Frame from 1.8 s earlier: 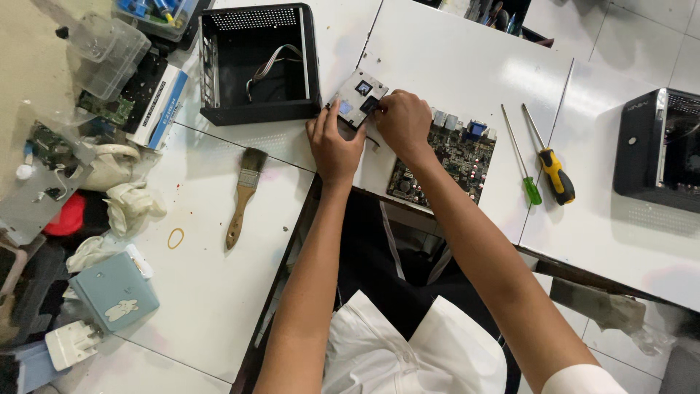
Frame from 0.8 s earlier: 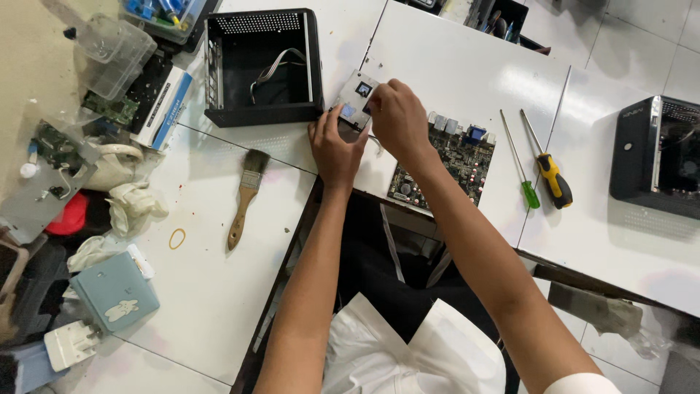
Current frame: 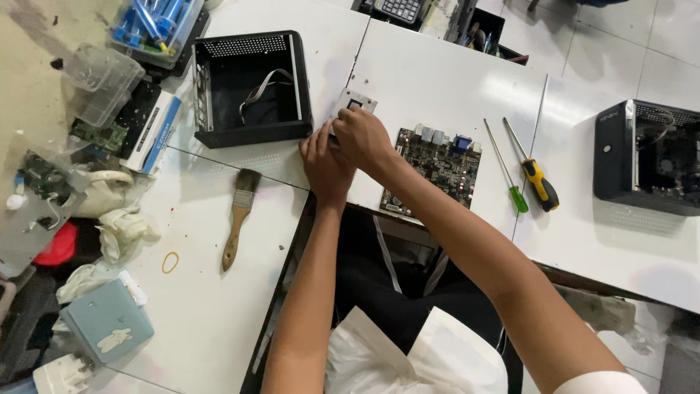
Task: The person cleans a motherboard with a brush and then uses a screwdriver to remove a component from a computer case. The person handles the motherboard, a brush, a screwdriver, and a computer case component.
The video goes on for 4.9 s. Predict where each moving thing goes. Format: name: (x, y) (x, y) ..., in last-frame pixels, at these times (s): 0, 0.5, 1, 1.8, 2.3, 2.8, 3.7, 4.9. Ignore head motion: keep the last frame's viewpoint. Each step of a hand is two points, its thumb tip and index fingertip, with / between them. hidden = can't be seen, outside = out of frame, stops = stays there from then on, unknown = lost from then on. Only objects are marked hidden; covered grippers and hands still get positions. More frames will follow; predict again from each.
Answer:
silver heatsink fan module: (350, 112) (350, 111) (351, 117) (299, 170) (271, 176) (256, 173) stops
empty black computer case: (252, 88) (252, 88) (252, 88) (252, 88) (251, 88) (291, 65) (500, 70) (515, 96)
motherboard: (432, 174) (432, 174) (432, 174) (432, 174) (432, 174) (432, 174) (436, 178) (342, 81)
left hand: (348, 144)/(331, 123) (356, 141)/(325, 117) (365, 139)/(323, 109) (318, 189)/(273, 167) (286, 196)/(244, 176) (277, 188)/(230, 173) (440, 228)/(431, 197) (318, 112)/(335, 96)
right hand: (343, 132)/(342, 132) (340, 128)/(344, 126) (385, 138)/(386, 129) (318, 160)/(322, 136) (293, 139)/(291, 122) (324, 124)/(327, 114) (500, 142)/(512, 142) (510, 169)/(519, 170)

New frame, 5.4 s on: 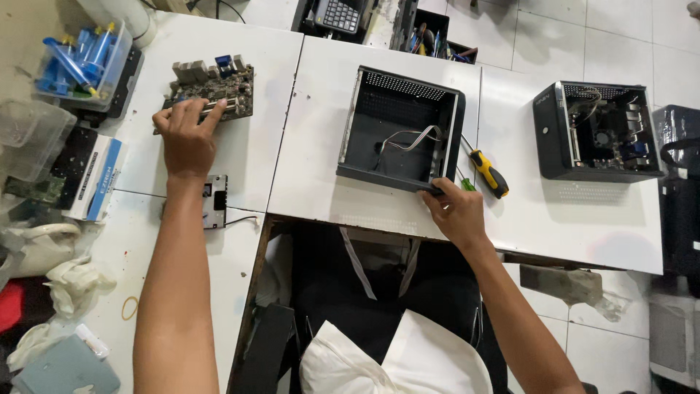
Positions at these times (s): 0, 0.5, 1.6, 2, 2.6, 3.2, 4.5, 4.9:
empty black computer case: (401, 130) (394, 135) (392, 141) (402, 145) (406, 162) (411, 158) (399, 171) (396, 171)
motherboard: (210, 93) (209, 98) (213, 115) stops
yellow and black screwdriver: (478, 160) (478, 160) (478, 160) (480, 158) (492, 153) (499, 155) (489, 163) (497, 160)
green-handled screwdriver: (462, 177) (462, 177) (462, 177) (475, 168) (487, 148) (486, 149) (479, 149) (479, 149)
left hand: (207, 114)/(226, 104) (200, 130)/(219, 115) (315, 136)/(325, 108) (411, 174)/(390, 163) (414, 223)/(414, 215) (441, 193)/(446, 176) (404, 124)/(395, 113) (401, 124)/(393, 114)
right hand: (422, 193)/(429, 187) (418, 198)/(424, 190) (430, 194)/(429, 176) (488, 177)/(493, 159) (499, 171)/(505, 156) (507, 170)/(512, 157) (489, 169)/(500, 166) (501, 167)/(503, 171)

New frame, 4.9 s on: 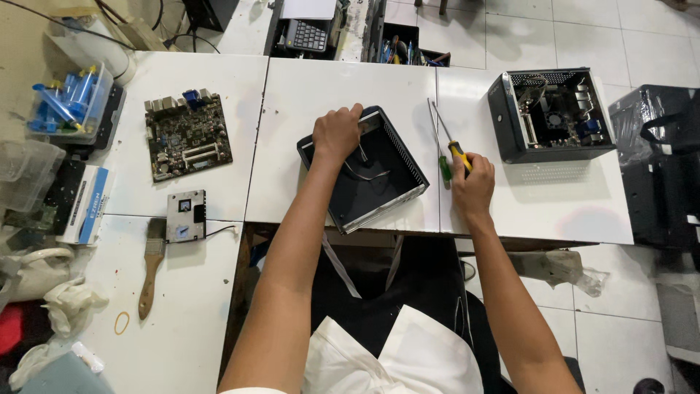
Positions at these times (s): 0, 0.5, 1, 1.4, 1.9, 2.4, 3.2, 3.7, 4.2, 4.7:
yellow and black screwdriver: (455, 149) (387, 147) (396, 161) (390, 170) (393, 157) (394, 161) (394, 162) (392, 161) (394, 159) (401, 156)
right hand: (458, 154)/(462, 158) (386, 161)/(392, 146) (395, 176)/(398, 159) (396, 185)/(395, 163) (397, 176)/(401, 152) (397, 180)/(401, 155) (397, 184)/(399, 158) (395, 181)/(393, 157) (393, 171)/(402, 151) (400, 164)/(403, 154)

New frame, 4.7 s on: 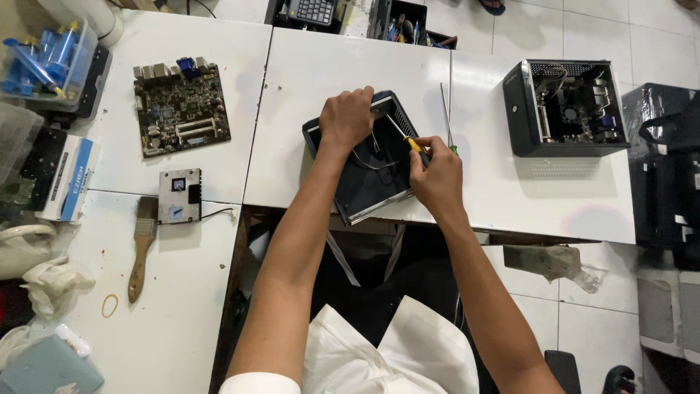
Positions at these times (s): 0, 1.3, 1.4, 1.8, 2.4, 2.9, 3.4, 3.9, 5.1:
right hand: (413, 153)/(415, 143) (411, 152)/(414, 145) (411, 153)/(412, 143) (424, 143)/(421, 141) (403, 156)/(407, 153) (413, 154)/(430, 138) (420, 144)/(428, 133) (411, 159)/(406, 140) (425, 145)/(431, 131)

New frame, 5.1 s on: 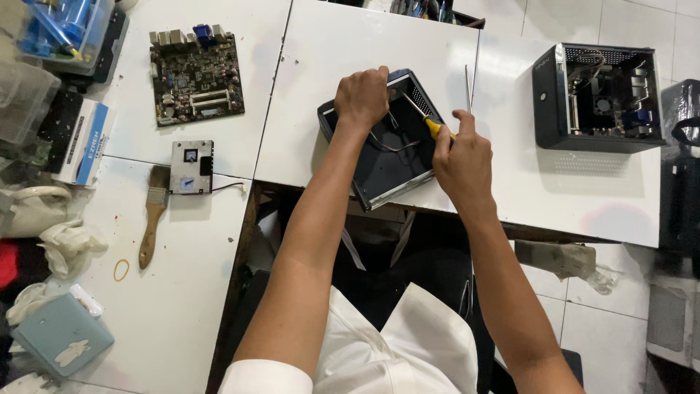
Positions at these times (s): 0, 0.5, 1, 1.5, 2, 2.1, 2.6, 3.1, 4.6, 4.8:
right hand: (446, 129)/(454, 114) (436, 132)/(440, 126) (444, 131)/(455, 114) (437, 140)/(436, 117) (445, 128)/(443, 126) (442, 129)/(444, 126) (434, 137)/(436, 124) (437, 134)/(448, 125) (432, 143)/(445, 117) (444, 134)/(436, 123)

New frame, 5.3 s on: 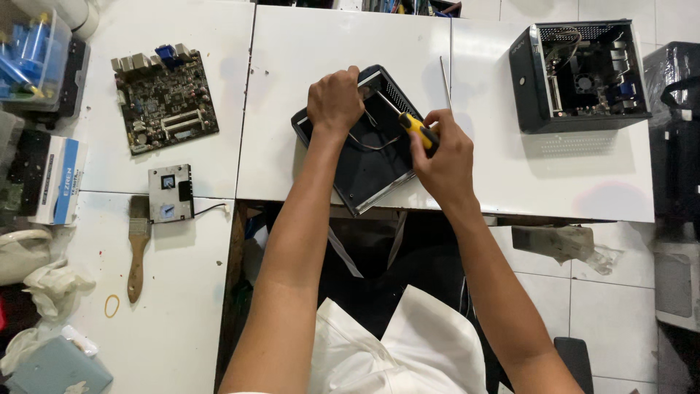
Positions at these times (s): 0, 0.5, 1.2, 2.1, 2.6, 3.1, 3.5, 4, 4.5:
yellow and black screwdriver: (409, 123) (412, 121) (408, 121) (406, 124) (406, 127) (406, 124) (409, 126) (401, 136) (374, 156)
right hand: (415, 133)/(427, 129) (415, 139)/(422, 122) (410, 140)/(419, 118) (410, 130)/(412, 130) (409, 140)/(419, 120) (407, 145)/(420, 123) (412, 148)/(416, 120) (410, 145)/(411, 136) (372, 88)/(380, 85)

